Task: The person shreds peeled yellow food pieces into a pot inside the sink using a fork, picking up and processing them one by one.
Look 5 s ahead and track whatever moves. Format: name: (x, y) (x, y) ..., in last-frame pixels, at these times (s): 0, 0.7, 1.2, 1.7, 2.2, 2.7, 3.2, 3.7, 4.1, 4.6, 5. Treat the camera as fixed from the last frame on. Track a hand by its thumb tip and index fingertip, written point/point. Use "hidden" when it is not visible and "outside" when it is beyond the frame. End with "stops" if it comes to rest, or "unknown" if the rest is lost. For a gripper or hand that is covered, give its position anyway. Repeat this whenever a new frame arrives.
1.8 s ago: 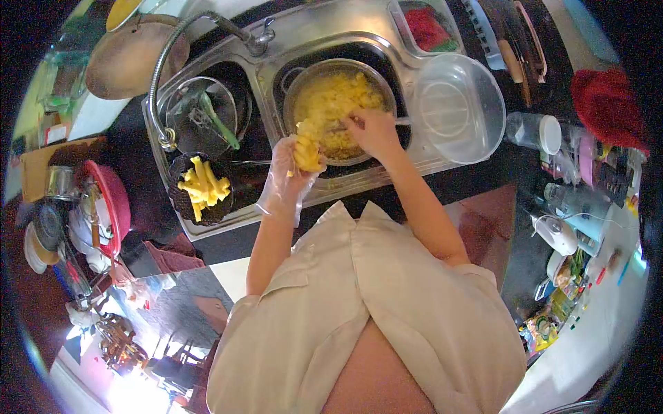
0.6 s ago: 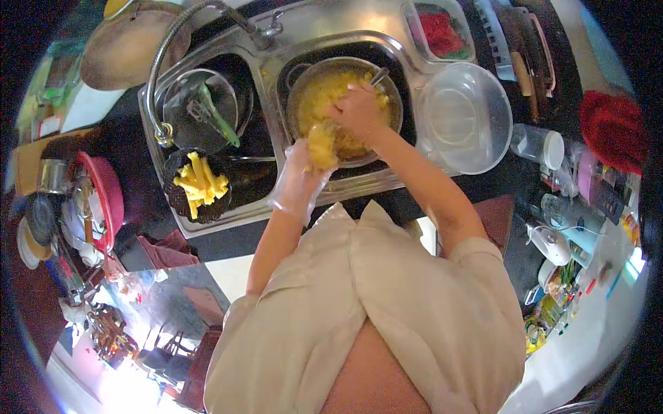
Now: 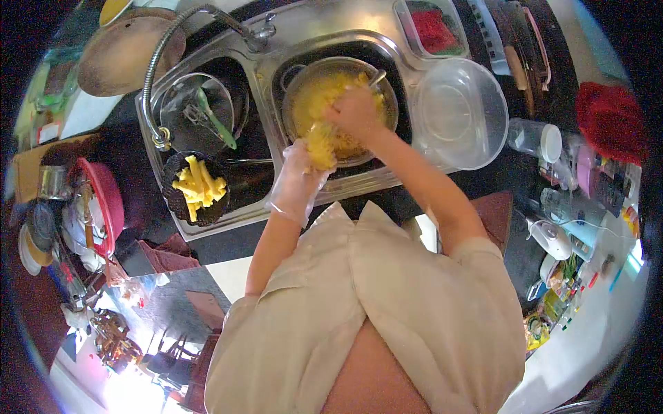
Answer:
metal fork: (352, 103) (360, 90) (339, 113) (351, 122) (363, 101) (355, 113) (367, 142) (365, 145) (368, 140) (364, 98) (361, 98)
peeled yellow pineapple piece: (320, 147) (318, 146) (311, 150) (312, 146) (313, 142) (301, 135) (321, 129) (317, 138) stops
left hand: (321, 147)/(324, 143) (310, 143)/(323, 147) (303, 138)/(315, 138) (325, 149)/(327, 142) (315, 145)/(317, 141) (301, 139)/(308, 130) (320, 124)/(325, 118) (304, 126)/(321, 120) (314, 138)/(320, 133) (323, 145)/(320, 143) (310, 142)/(316, 143)
right hand: (327, 107)/(339, 110) (331, 102)/(348, 105) (307, 124)/(322, 124) (321, 117)/(330, 124) (334, 98)/(345, 103) (339, 101)/(348, 107) (363, 144)/(360, 156) (360, 144)/(359, 150) (359, 128)/(360, 137) (335, 97)/(350, 100) (340, 97)/(353, 105)

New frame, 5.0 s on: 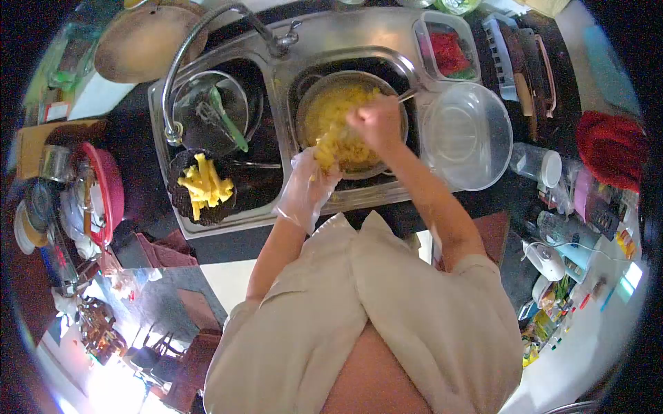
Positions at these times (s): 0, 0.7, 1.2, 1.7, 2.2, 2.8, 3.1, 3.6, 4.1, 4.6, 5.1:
metal fork: (375, 114) (365, 120) (368, 140) (360, 160) (355, 153) (356, 155) (354, 152) (369, 133) (361, 118) (377, 111) (377, 122)
left hand: (323, 152)/(328, 154) (340, 167)/(339, 161) (349, 158)/(347, 152) (338, 152)/(343, 144) (325, 156)/(333, 148) (323, 157)/(330, 159) (325, 158)/(331, 156) (327, 160)/(331, 167) (336, 161)/(336, 168) (331, 162)/(329, 162) (322, 151)/(326, 159)
right hand: (355, 111)/(367, 121) (335, 126)/(351, 131) (347, 131)/(356, 135) (347, 152)/(353, 150) (338, 149)/(342, 147) (336, 148)/(340, 146) (332, 142)/(336, 140) (340, 132)/(352, 138) (332, 128)/(343, 129) (348, 116)/(362, 122) (342, 123)/(356, 131)

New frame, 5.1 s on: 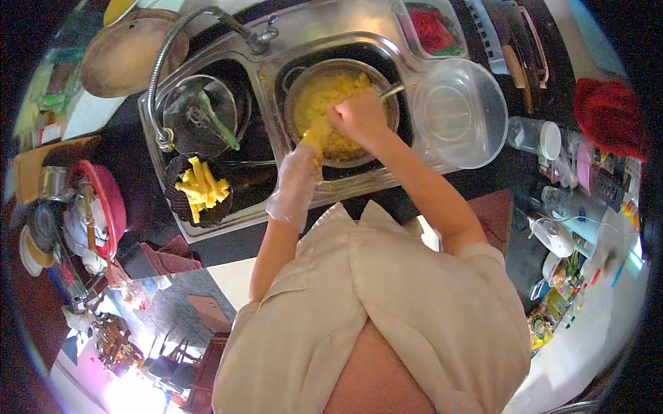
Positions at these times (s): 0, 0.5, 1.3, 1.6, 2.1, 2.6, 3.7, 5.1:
metal fork: (365, 107) (363, 101) (365, 94) (354, 122) (369, 149) (346, 145) (347, 129) (364, 133)
peeled yellow pineapple piece: (315, 138) (324, 141) (319, 133) (315, 129) (329, 126) (318, 138) (322, 141) (328, 138)
left hand: (312, 141)/(318, 149) (323, 150)/(327, 156) (314, 146)/(320, 149) (318, 133)/(325, 133) (329, 120)/(335, 118) (320, 140)/(325, 139) (322, 161)/(324, 153) (326, 144)/(333, 141)
right hand: (329, 111)/(345, 118) (336, 109)/(348, 112) (335, 104)/(347, 105) (343, 111)/(350, 114) (367, 152)/(366, 144) (334, 143)/(342, 139) (335, 124)/(342, 130) (352, 129)/(354, 128)

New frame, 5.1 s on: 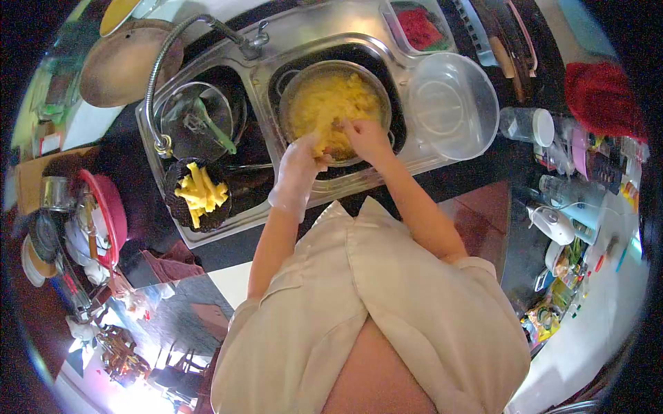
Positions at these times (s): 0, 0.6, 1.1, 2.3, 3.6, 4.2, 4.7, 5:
metal fork: (357, 131) (350, 128) (350, 130) (348, 137) (361, 134) (348, 116) (350, 121) (334, 155)
peeled yellow pineapple piece: (322, 138) (318, 134) (326, 134) (324, 140) (340, 136) (334, 130) (328, 134) (308, 143)
left hand: (320, 143)/(327, 141) (327, 149)/(327, 154) (327, 156)/(328, 151) (310, 147)/(317, 145) (345, 153)/(345, 150) (333, 136)/(337, 140) (324, 128)/(330, 130) (306, 128)/(316, 126)
right hand: (345, 127)/(347, 127) (343, 130)/(346, 122) (341, 125)/(341, 121) (339, 134)/(343, 130) (357, 137)/(356, 129) (342, 124)/(341, 116) (339, 124)/(340, 116) (326, 150)/(327, 142)

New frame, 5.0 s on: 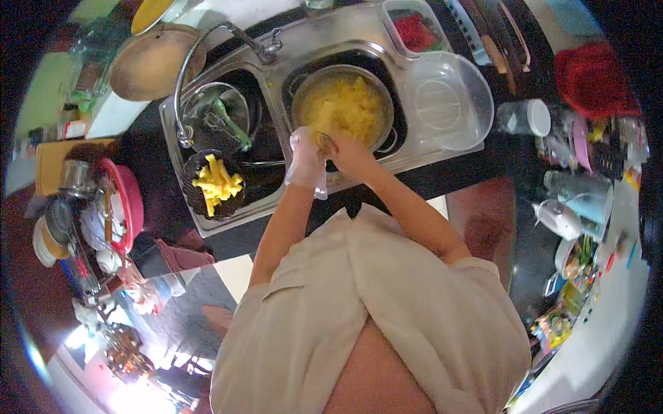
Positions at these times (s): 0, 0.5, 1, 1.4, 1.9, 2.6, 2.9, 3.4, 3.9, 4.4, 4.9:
metal fork: (340, 148) (353, 124) (350, 136) (352, 127) (344, 127) (364, 130) (346, 134) (350, 130) (368, 122) (366, 115) (359, 110)
peeled yellow pineapple piece: (316, 138) (323, 135) (324, 130) (321, 126) (324, 126) (329, 121) (329, 127) (329, 131) (330, 128) (336, 127) (338, 120)
left hand: (314, 124)/(323, 122) (327, 139)/(327, 124) (327, 124)/(333, 125) (316, 114)/(323, 116) (320, 130)/(323, 132) (329, 127)/(331, 133) (325, 145)/(325, 143) (326, 151)/(328, 149) (320, 147)/(326, 139) (334, 137)/(331, 147) (330, 144)/(335, 138)
right hand: (332, 143)/(334, 137) (338, 117)/(341, 117) (341, 128)/(345, 132) (346, 119)/(347, 126) (334, 120)/(337, 122) (362, 126)/(361, 126) (338, 126)/(341, 127) (337, 127)/(341, 127) (363, 115)/(366, 115) (362, 108)/(362, 116) (355, 109)/(356, 108)

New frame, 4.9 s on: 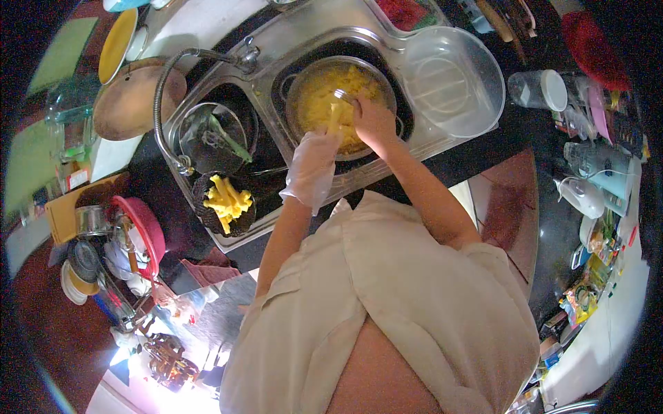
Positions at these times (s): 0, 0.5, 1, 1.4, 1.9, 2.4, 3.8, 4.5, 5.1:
metal fork: (356, 106) (353, 122) (351, 117) (352, 114) (347, 135) (355, 120) (353, 124) (365, 114) (346, 137)
peeled yellow pineapple piece: (335, 122) (332, 127) (329, 127) (333, 126) (333, 131) (330, 136) (326, 132) (321, 133) (326, 129)
left hand: (330, 150)/(334, 142) (331, 148)/(334, 142) (327, 148)/(331, 141) (332, 152)/(338, 144) (329, 151)/(335, 142) (325, 126)/(332, 132) (319, 125)/(327, 130) (316, 133)/(325, 134) (320, 128)/(330, 137)
right hand: (351, 106)/(353, 104) (343, 115)/(347, 113) (349, 116)/(352, 110) (342, 119)/(344, 116) (338, 134)/(341, 126) (347, 114)/(348, 115) (345, 125)/(350, 127) (357, 113)/(359, 117) (334, 129)/(339, 130)

